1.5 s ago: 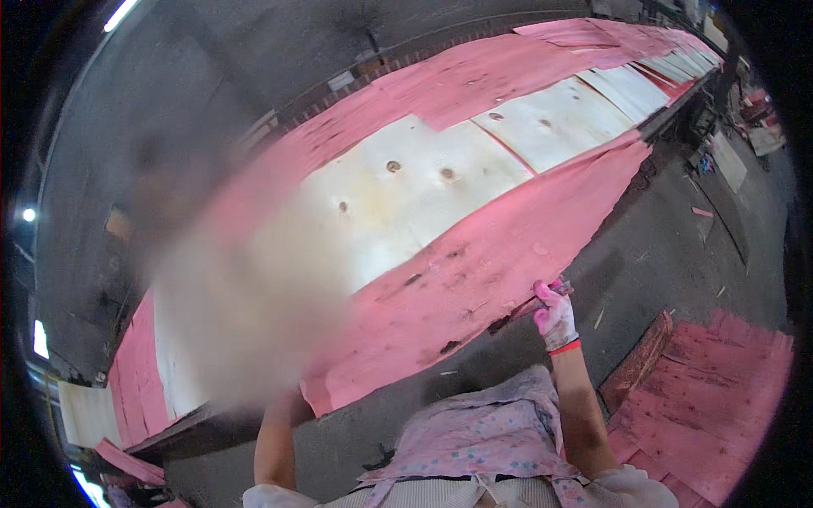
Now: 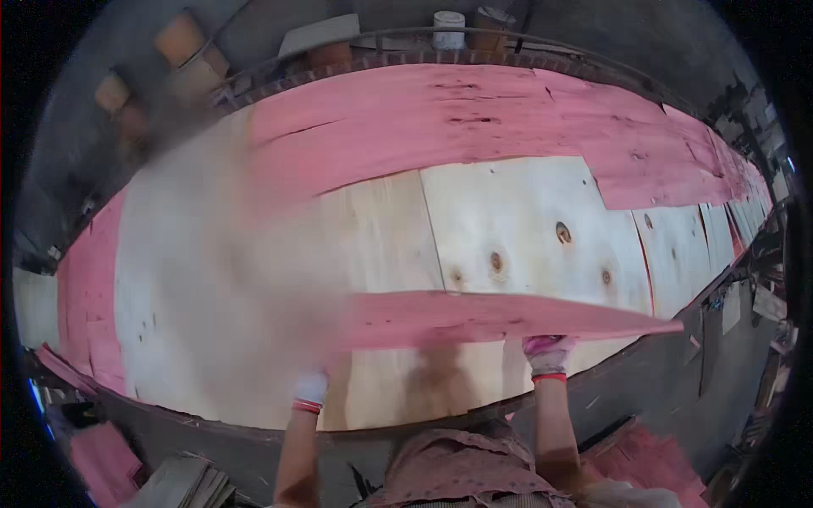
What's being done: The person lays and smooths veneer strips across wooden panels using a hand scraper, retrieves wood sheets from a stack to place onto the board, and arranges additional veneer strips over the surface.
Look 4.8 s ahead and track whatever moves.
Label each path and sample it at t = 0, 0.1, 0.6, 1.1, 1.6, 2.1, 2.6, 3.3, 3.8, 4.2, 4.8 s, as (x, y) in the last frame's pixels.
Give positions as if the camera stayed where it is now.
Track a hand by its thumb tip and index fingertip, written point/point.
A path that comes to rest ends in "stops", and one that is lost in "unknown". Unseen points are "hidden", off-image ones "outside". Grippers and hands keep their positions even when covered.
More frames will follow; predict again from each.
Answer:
long pink veneer strip: (438, 317) (433, 295) (487, 131) (407, 295) (397, 322) (410, 304) (424, 216) (384, 214) (356, 215) (353, 215) (342, 224)
metal hand scraper: hidden hidden hidden (481, 324) (408, 399) (401, 371) (432, 269) (444, 250) (429, 261) (438, 265) hidden
left hand: (325, 360)/(322, 345) (338, 364)/(333, 340) (389, 318)/(413, 300) (191, 325)/(229, 300) (262, 298)/(256, 281) (276, 328)/(271, 304) (290, 286)/(290, 270) (319, 262)/(318, 250) (326, 253)/(324, 245) (313, 258)/(310, 249) (301, 285)/(297, 260)
right hand: (576, 318)/(557, 305) (606, 293)/(590, 275) (410, 58)/(405, 21) (431, 347)/(425, 331) (424, 370)/(428, 377) (439, 351)/(441, 348) (458, 234)/(456, 230) (471, 204)/(481, 213) (395, 254)/(405, 227) (399, 250)/(404, 230) (403, 249)/(405, 231)

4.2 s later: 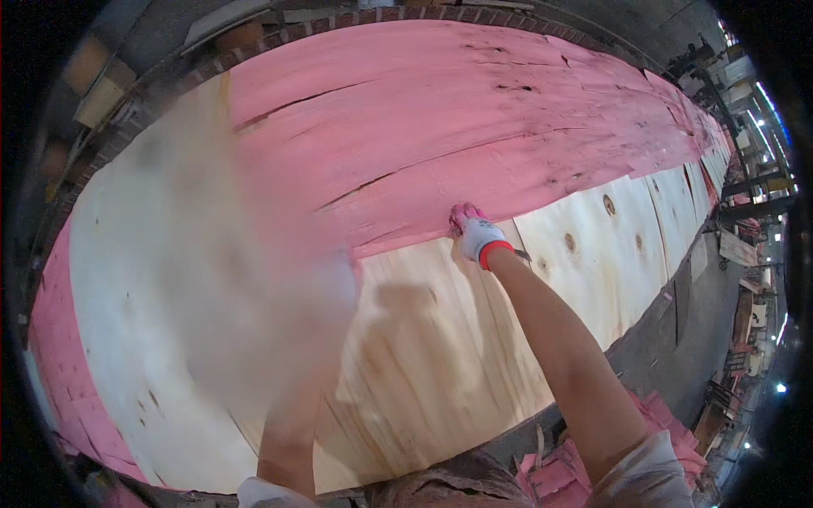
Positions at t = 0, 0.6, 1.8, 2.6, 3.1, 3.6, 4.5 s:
long pink veneer strip: (409, 201) (393, 213) (532, 195) hidden hidden hidden hidden
left hand: (358, 264)/(349, 252) (347, 301)/(334, 270) (361, 414)/(370, 411) (477, 468)/(481, 456) (503, 437)/(506, 425) (555, 434)/(556, 427) (615, 451)/(612, 447)
right hand: (463, 237)/(461, 211) (463, 235)/(458, 212) (455, 477)/(455, 465) outside outside outside outside

